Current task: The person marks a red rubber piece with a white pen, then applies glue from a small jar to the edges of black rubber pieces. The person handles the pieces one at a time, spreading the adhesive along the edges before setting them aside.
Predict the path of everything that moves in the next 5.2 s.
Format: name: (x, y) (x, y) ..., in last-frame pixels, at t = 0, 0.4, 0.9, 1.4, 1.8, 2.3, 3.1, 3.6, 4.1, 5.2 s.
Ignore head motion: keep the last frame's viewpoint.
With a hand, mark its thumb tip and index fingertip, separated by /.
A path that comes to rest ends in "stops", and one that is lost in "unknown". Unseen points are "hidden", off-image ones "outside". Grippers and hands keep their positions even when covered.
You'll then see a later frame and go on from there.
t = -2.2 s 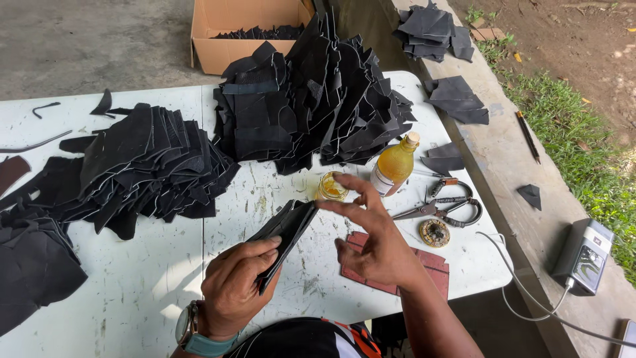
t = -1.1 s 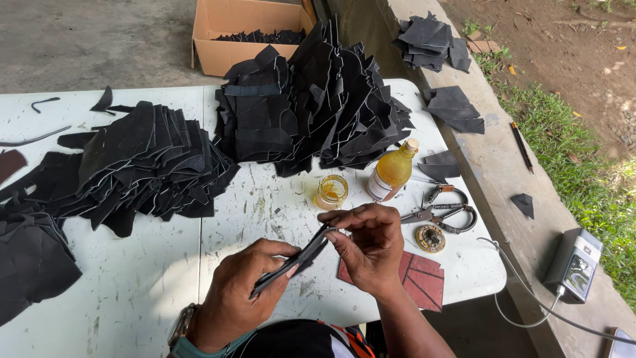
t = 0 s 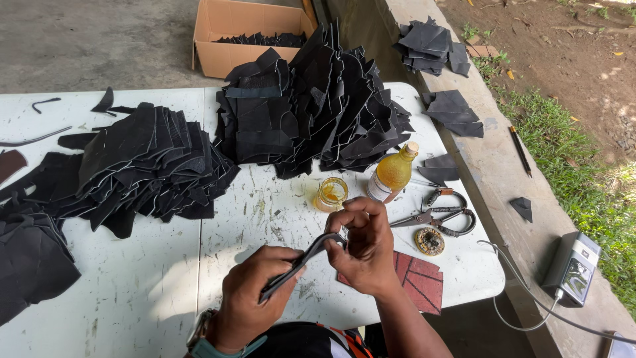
bunch of black rubber pieces: (301, 259) (300, 241) (293, 244) (279, 246) (285, 236) (291, 239) (291, 240) (290, 239) (307, 255) (270, 244)
left hand: (299, 273)/(286, 263) (288, 277)/(293, 265) (285, 264)/(279, 256) (273, 261)/(264, 255) (277, 263)/(274, 256) (285, 268)/(285, 261) (286, 270)/(286, 262) (286, 269)/(283, 262) (294, 279)/(291, 275) (263, 264)/(253, 264)
right hand: (326, 246)/(348, 206) (327, 240)/(339, 223) (340, 228)/(347, 201) (363, 208)/(337, 197) (366, 227)/(353, 206) (316, 244)/(328, 224) (329, 256)/(339, 221) (317, 284)/(324, 249) (333, 244)/(356, 226) (360, 205)/(328, 194)

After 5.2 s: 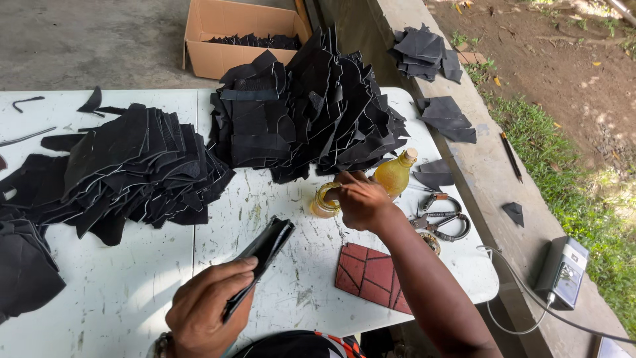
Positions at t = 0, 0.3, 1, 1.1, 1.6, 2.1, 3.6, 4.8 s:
bunch of black rubber pieces: (264, 253) (276, 252) (288, 247) (290, 244) (295, 255) (303, 261) (301, 260) (238, 251)
left hand: (257, 273)/(247, 274) (269, 272)/(262, 269) (283, 272)/(278, 265) (283, 274)/(279, 267) (288, 285)/(286, 281) (290, 280)/(278, 280) (287, 260)/(283, 250) (235, 267)/(223, 265)
right hand: (355, 209)/(323, 199) (358, 211)/(328, 200) (333, 292)/(304, 259) (340, 275)/(314, 239) (327, 255)/(356, 228) (327, 254)/(349, 245) (321, 258)/(346, 213) (371, 255)/(384, 217)

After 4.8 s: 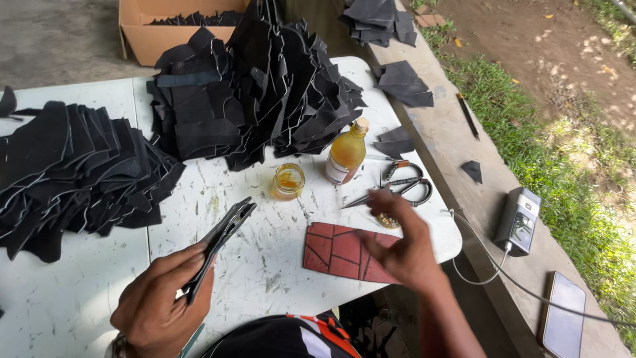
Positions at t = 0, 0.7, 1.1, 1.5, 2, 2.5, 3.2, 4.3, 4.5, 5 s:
bunch of black rubber pieces: (221, 239) (266, 244) (256, 243) (261, 235) (291, 241) (288, 232) (297, 234) (299, 220) (299, 215) (289, 225)
left hand: (219, 255)/(206, 253) (253, 254)/(241, 248) (243, 255)/(230, 250) (249, 252)/(238, 247) (268, 251)/(258, 240) (269, 243)/(243, 232) (268, 234)/(249, 228) (277, 232)/(261, 239) (274, 226)/(258, 229) (257, 227)/(259, 220)
right hand: (360, 236)/(371, 196) (366, 240)/(371, 197) (342, 198)/(316, 186) (357, 212)/(331, 191) (310, 258)/(335, 155) (314, 228)/(360, 148) (322, 223)/(364, 149) (319, 215)/(356, 153) (321, 216)/(360, 154) (313, 219)/(352, 154)

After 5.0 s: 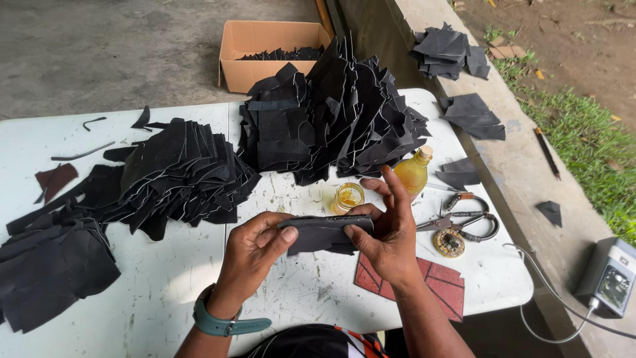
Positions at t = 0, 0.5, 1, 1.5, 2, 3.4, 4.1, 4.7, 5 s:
bunch of black rubber pieces: (323, 235) (324, 243) (308, 225) (308, 225) (303, 229) (311, 235) (315, 256) (313, 249) (308, 247)
left hand: (294, 235)/(295, 228) (302, 249)/(293, 245) (292, 249)/(284, 243) (296, 252)/(287, 246) (294, 250)/(288, 254) (291, 255)/(287, 259) (299, 270)/(288, 268) (301, 274)/(298, 275) (296, 278)/(296, 277)
right hand: (345, 231)/(385, 171) (342, 234)/(379, 171) (348, 244)/(366, 188) (330, 294)/(316, 243) (321, 294)/(304, 269) (304, 304)/(304, 283) (330, 266)/(343, 236) (326, 266)/(343, 217) (328, 294)/(330, 266)

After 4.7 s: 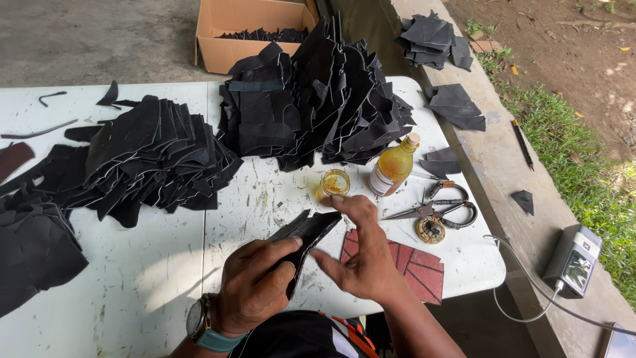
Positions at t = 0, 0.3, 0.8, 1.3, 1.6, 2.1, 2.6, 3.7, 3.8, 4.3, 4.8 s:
bunch of black rubber pieces: (303, 237) (297, 236) (297, 235) (300, 238) (296, 236) (285, 227) (277, 227) (279, 235) (282, 236) (251, 245) (276, 226)
left hand: (290, 262)/(288, 263) (285, 266)/(285, 265) (285, 259)/(280, 256) (288, 262)/(279, 245) (286, 259)/(277, 242) (277, 253)/(258, 235) (278, 249)/(260, 239) (263, 275)/(261, 272) (266, 263)/(263, 250) (252, 218)/(242, 179) (294, 214)/(305, 182)
right hand: (316, 254)/(336, 204) (319, 283)/(322, 255) (309, 309)/(296, 280) (310, 295)/(294, 263) (312, 292)/(295, 250) (356, 206)/(348, 182) (342, 202)/(340, 179) (314, 275)/(310, 229) (321, 258)/(319, 210) (357, 251)/(377, 208) (352, 250)/(372, 211)

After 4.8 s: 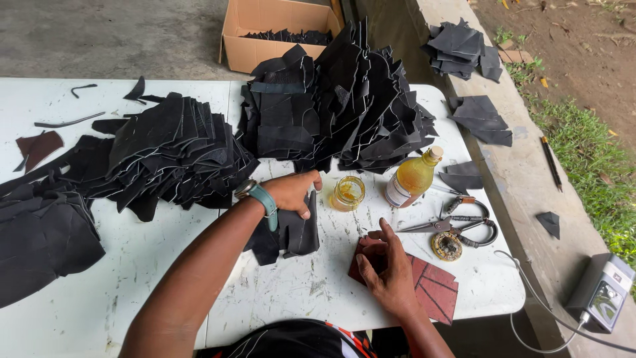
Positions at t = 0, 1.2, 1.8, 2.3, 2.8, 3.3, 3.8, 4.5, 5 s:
bunch of black rubber pieces: (285, 229) (284, 212) stops
bunch of black rubber pieces: (146, 130) (150, 123) (325, 276) (340, 253) (329, 239) (325, 240) (324, 241) (333, 250) (334, 249)
left hand: (304, 217)/(316, 185) (192, 117)/(184, 113) (279, 242)/(284, 227) (314, 247)/(304, 229) (299, 226)/(295, 227) (301, 234)/(299, 240) (307, 242)/(304, 242) (311, 245)/(311, 246) (310, 248)/(313, 245)
right hand: (360, 258)/(383, 219) (366, 259)/(383, 217) (320, 260)/(358, 185) (330, 235)/(364, 177) (336, 228)/(366, 176) (351, 221)/(372, 182) (358, 222)/(379, 188) (373, 234)/(388, 195) (374, 231)/(396, 193)

